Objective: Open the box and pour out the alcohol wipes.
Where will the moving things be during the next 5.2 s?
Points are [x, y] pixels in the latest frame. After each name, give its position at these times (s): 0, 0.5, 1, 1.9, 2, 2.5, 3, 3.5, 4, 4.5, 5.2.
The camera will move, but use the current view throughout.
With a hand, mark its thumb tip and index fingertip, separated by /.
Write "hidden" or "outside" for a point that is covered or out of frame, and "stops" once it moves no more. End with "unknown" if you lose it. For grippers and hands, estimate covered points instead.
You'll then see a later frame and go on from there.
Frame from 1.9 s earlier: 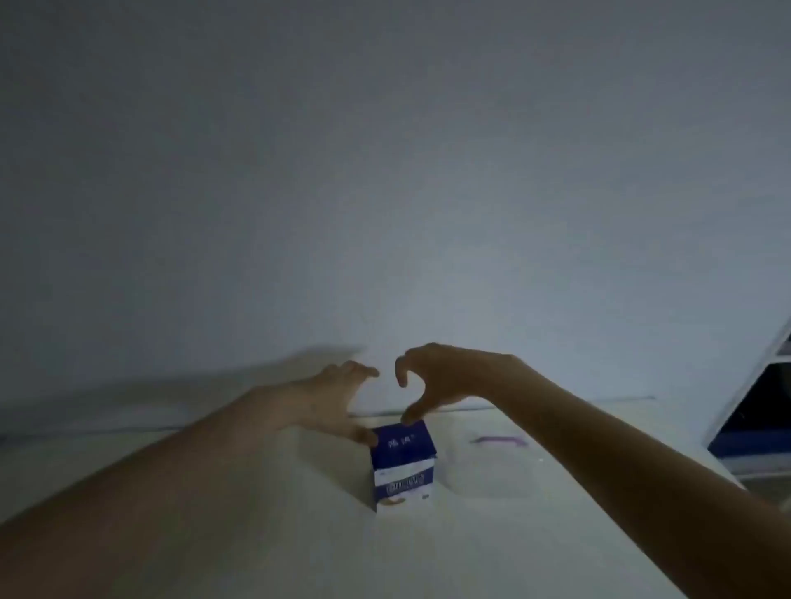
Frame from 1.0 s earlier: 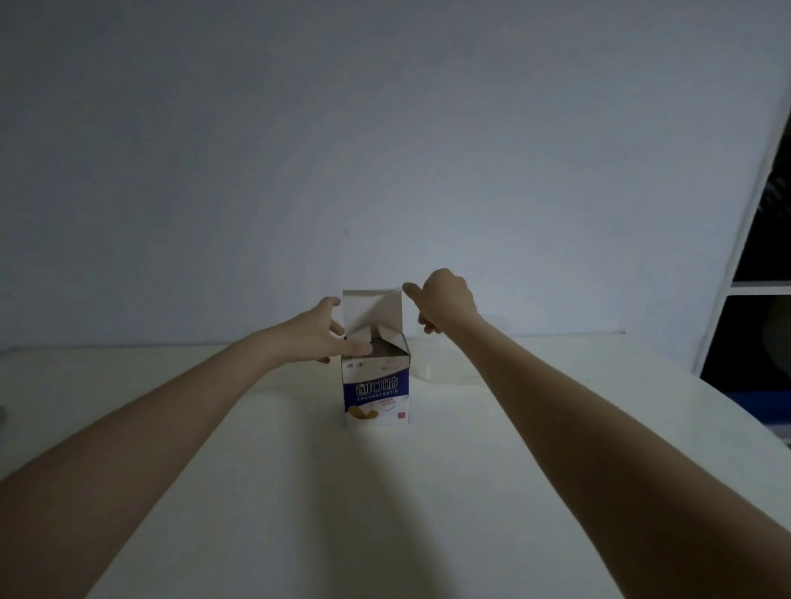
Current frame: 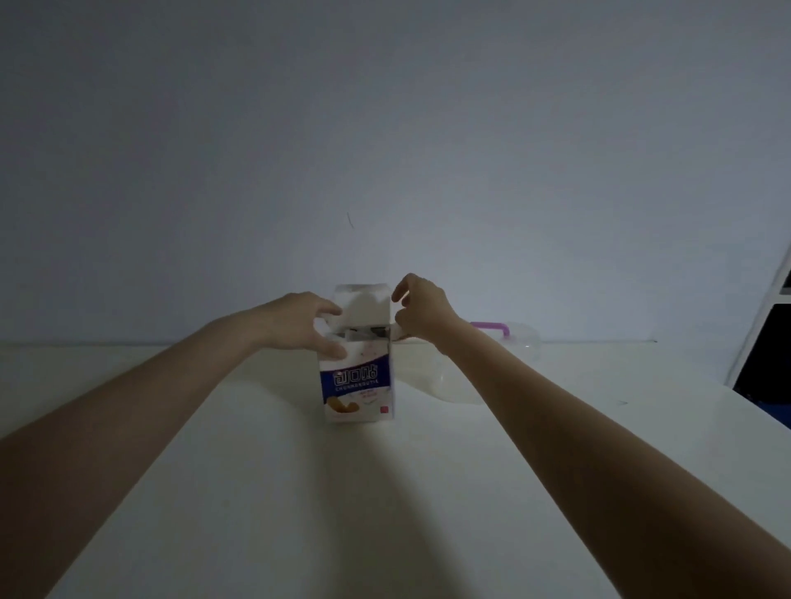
blue and white cardboard box: [356, 373] [351, 372] [348, 375] [304, 315] [313, 310] [325, 272] [331, 284] [339, 284] [350, 312] [318, 311] [339, 309]
left hand: [347, 355]/[341, 307] [347, 359]/[344, 342] [341, 370]/[349, 323] [311, 327]/[318, 269] [315, 322]/[322, 266] [301, 322]/[316, 249] [315, 341]/[317, 273] [321, 340]/[328, 268] [329, 358]/[349, 293] [291, 366]/[308, 298] [311, 353]/[325, 284]
right hand: [402, 315]/[396, 299] [351, 341]/[337, 321] [338, 345]/[340, 344] [377, 403]/[385, 373] [375, 362]/[386, 329] [387, 296]/[366, 253] [372, 286]/[370, 267] [343, 298]/[342, 263] [356, 314]/[340, 312] [387, 410]/[359, 376] [306, 359]/[305, 337]

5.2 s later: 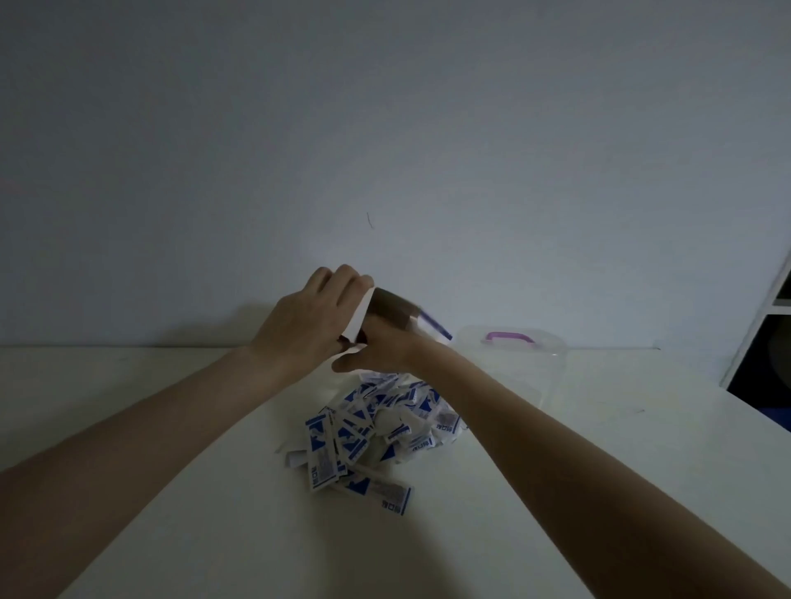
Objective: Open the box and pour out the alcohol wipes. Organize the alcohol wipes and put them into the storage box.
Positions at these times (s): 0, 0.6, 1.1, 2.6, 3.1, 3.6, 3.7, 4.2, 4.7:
blue and white cardboard box: [368, 314] [359, 319] [312, 347] stops
clear plastic storage box with purple-handled lid: [513, 367] [513, 367] [513, 367] [521, 378] [523, 392] stops
pile of blue and white wipe packets: [371, 432] [371, 432] [371, 432] [371, 432] [371, 432] [363, 427] [362, 430] [354, 414] [376, 431]
left hand: [338, 360]/[358, 288] [361, 336]/[339, 279] [321, 348]/[283, 298] [485, 368]/[458, 330] [485, 359]/[473, 342] [360, 498]/[373, 405] [353, 496]/[367, 406] [346, 457]/[356, 405] [349, 414]/[341, 408]
right hand: [333, 367]/[329, 343] [415, 311]/[390, 316] [375, 336]/[355, 314] [509, 298]/[508, 284] [499, 350]/[497, 342] [374, 466]/[363, 417] [378, 459]/[363, 412] [392, 415]/[364, 375] [358, 413]/[371, 410]

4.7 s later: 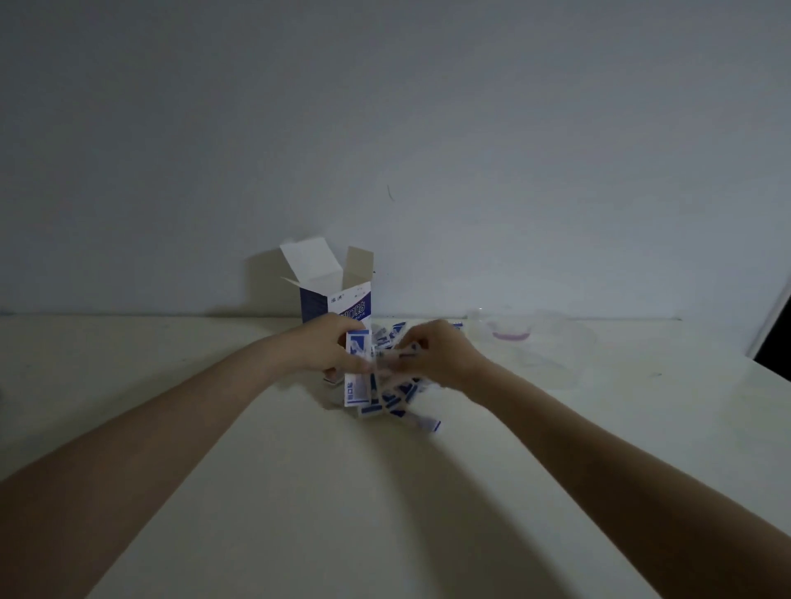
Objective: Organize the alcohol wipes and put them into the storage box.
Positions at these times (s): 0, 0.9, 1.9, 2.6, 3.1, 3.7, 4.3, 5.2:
stack of blue and white wipe packets: [361, 366] [414, 329] [422, 329] [440, 340] [448, 394] [430, 396] [438, 387] [441, 384]
left hand: [374, 368]/[367, 362] [383, 313]/[381, 309] [419, 347]/[423, 339] [434, 353]/[446, 348] [447, 404]/[441, 403] [428, 395]/[429, 400] [372, 438]/[371, 423] [396, 371]/[381, 381]
right hand: [383, 366]/[394, 364] [441, 332]/[447, 335] [437, 321]/[439, 308] [440, 330]/[431, 327] [466, 394]/[442, 387] [451, 391]/[425, 374] [441, 383]/[438, 381] [455, 384]/[460, 397]

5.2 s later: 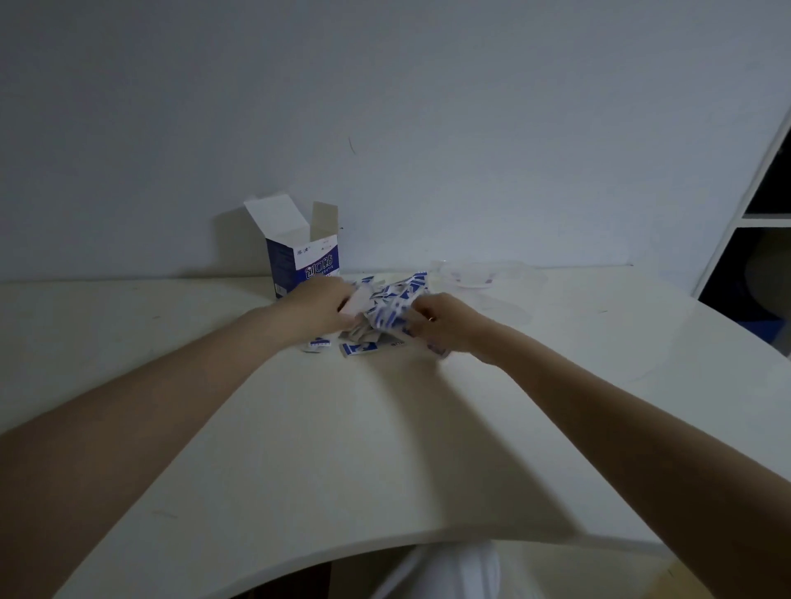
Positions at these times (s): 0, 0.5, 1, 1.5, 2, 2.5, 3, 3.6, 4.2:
stack of blue and white wipe packets: [402, 324] [416, 303] [421, 326] [421, 344] [430, 343] [456, 266] [485, 299] [495, 312] [482, 318]
left hand: [360, 314]/[345, 322] [402, 324]/[401, 312] [402, 346]/[404, 344] [405, 355]/[408, 357] [399, 340]/[402, 338] [423, 259]/[423, 264] [471, 273]/[462, 279] [509, 274]/[472, 313] [383, 296]/[385, 287]
right hand: [415, 323]/[418, 333] [412, 299]/[396, 300] [431, 323]/[422, 318] [434, 343]/[430, 332] [457, 335]/[450, 339] [471, 259]/[466, 264] [500, 293]/[497, 293] [505, 304]/[509, 295] [415, 262]/[402, 266]

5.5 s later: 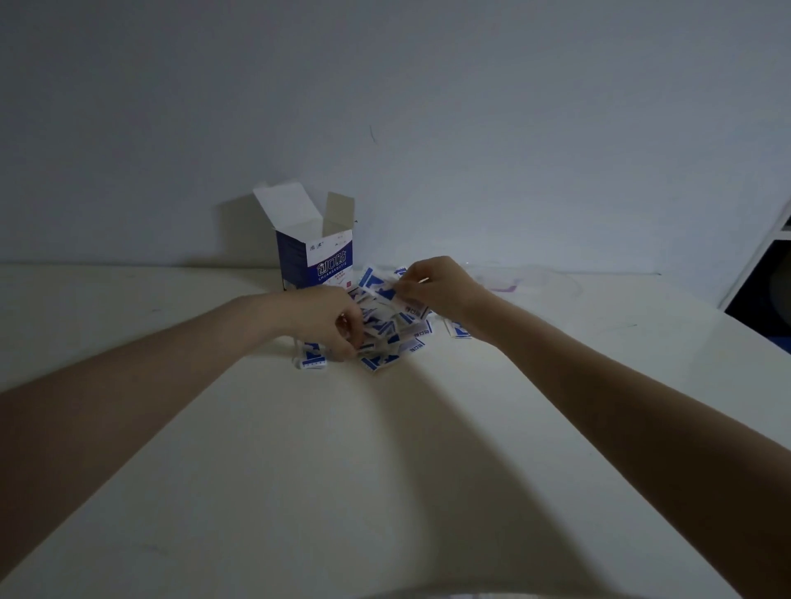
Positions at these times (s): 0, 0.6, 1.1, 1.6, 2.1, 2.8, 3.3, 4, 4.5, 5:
stack of blue and white wipe packets: [386, 289] [357, 338] [399, 329] [383, 308] [428, 353] [434, 314] [451, 258] [441, 306] [438, 303] [460, 276]
left hand: [357, 349]/[360, 343] [313, 365]/[316, 345] [339, 377]/[362, 330] [355, 339]/[354, 329] [356, 307]/[372, 317] [406, 308]/[411, 288] [420, 294]/[422, 288] [421, 319]/[411, 312] [420, 316]/[387, 309] [384, 319]/[370, 327]
right hand: [393, 283]/[396, 294] [382, 320]/[378, 324] [426, 316]/[410, 317] [379, 299]/[374, 294] [435, 345]/[432, 345] [423, 304]/[437, 329] [450, 251]/[450, 273] [434, 307]/[428, 312] [430, 301]/[419, 304] [453, 279]/[467, 290]

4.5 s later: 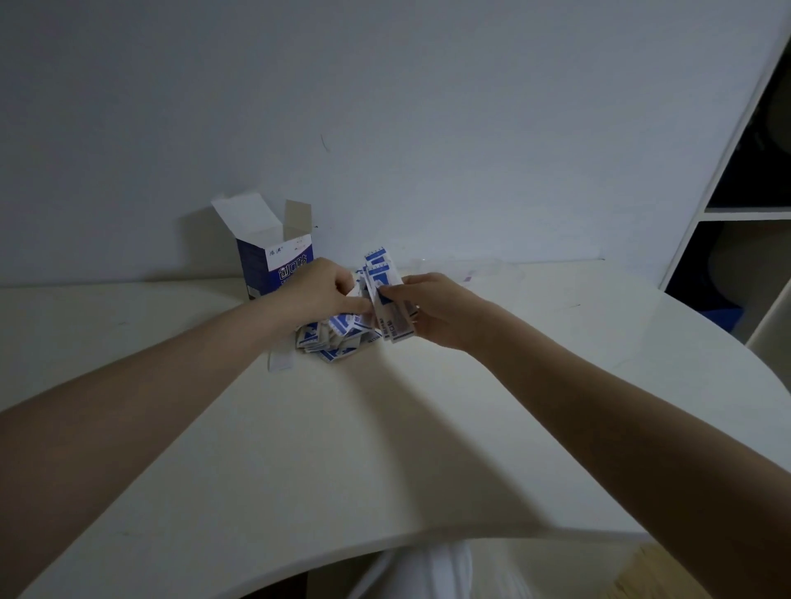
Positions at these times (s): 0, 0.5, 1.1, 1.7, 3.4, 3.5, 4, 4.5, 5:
stack of blue and white wipe packets: [388, 294] [405, 268] [400, 346] [419, 346] [466, 303] stops
left hand: [374, 308]/[341, 302] [341, 313]/[329, 322] [390, 360]/[386, 351] [403, 354]/[403, 351] [444, 279]/[446, 284] [450, 279]/[450, 286] [464, 257]/[448, 270] [316, 303]/[315, 312] [312, 344]/[331, 332]
right hand: [381, 293]/[372, 296] [400, 271]/[412, 280] [416, 342]/[405, 333] [423, 355]/[434, 350] [480, 294]/[488, 280] [484, 300]/[490, 283] [482, 277]/[490, 276] [332, 291]/[333, 299] [353, 342]/[357, 334]

